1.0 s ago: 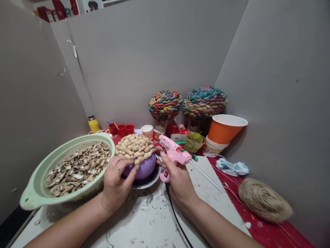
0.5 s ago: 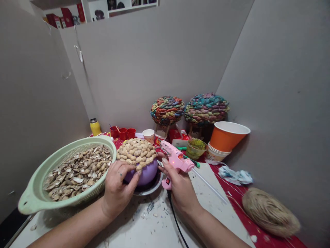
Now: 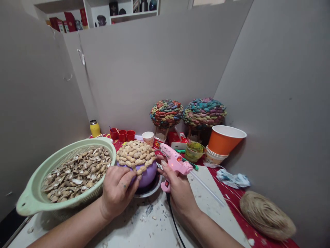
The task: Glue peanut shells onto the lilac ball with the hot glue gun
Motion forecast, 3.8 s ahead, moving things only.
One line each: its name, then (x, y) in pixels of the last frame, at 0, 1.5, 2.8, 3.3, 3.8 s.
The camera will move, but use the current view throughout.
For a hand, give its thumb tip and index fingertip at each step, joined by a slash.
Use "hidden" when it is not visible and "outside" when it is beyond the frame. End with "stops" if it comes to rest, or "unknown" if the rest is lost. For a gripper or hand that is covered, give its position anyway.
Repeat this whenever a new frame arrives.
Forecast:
right hand: (162, 162)/(161, 153) (162, 163)/(160, 154) (161, 164)/(157, 159) (161, 163)/(158, 156) (162, 163)/(158, 156)

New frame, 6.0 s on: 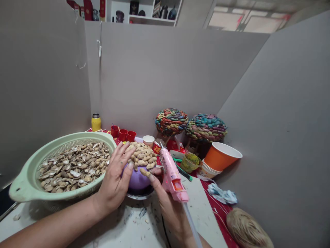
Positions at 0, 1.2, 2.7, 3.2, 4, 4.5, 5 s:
pink hot glue gun: (172, 176) (164, 181) (162, 183) (172, 183) (172, 186) (197, 166) (188, 181)
lilac ball partly covered in peanut shells: (137, 165) (138, 167) (136, 167) (138, 167) (137, 167) (137, 165) (141, 149)
left hand: (130, 164)/(136, 148) (138, 173)/(139, 156) (138, 175)/(140, 156) (138, 174)/(140, 156) (136, 176)/(144, 173) (142, 198)/(138, 201) (138, 191)/(148, 177)
right hand: (151, 172)/(150, 171) (150, 177)/(150, 174) (150, 179)/(150, 173) (154, 178)/(157, 172) (154, 180)/(157, 175) (175, 166)/(174, 165) (171, 180)/(171, 181)

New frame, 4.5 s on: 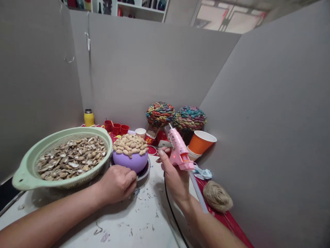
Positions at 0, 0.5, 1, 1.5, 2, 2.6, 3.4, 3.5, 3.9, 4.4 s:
pink hot glue gun: (179, 149) (173, 163) (171, 163) (174, 165) (174, 169) (170, 171) (173, 168) stops
lilac ball partly covered in peanut shells: (130, 153) (134, 140) (122, 134) stops
left hand: (135, 179)/(133, 183) (132, 174)/(140, 162) (136, 189)/(140, 172) (133, 190)/(132, 183) (133, 187)/(136, 178) (162, 188)/(154, 178) unknown
right hand: (162, 150)/(162, 150) (160, 164)/(160, 165) (158, 164)/(158, 164) (162, 166)/(161, 166) (160, 169)/(159, 170) (154, 175)/(154, 173) (157, 171)/(157, 170) stops

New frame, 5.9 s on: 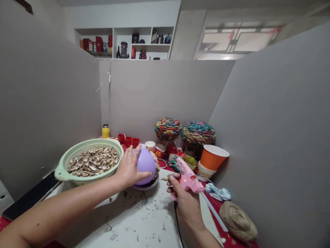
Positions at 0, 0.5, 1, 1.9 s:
pink hot glue gun: (188, 177) (189, 178) (188, 177) (177, 186)
single peanut shell: (165, 179) (166, 180) (165, 179) (154, 192)
left hand: (150, 173)/(140, 145) (145, 170)/(138, 146) (145, 176)/(136, 153) (154, 188)/(154, 187)
right hand: (170, 176)/(173, 176) (170, 176)/(173, 176) (170, 176)/(172, 176) (158, 192)/(158, 198)

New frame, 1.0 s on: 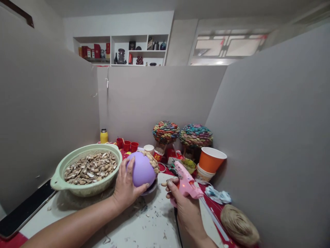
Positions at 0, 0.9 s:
pink hot glue gun: (187, 182) (176, 192)
single peanut shell: (164, 185) (152, 199)
left hand: (144, 181)/(134, 158) (153, 195)/(153, 194)
right hand: (169, 181)/(171, 181) (157, 198)/(157, 205)

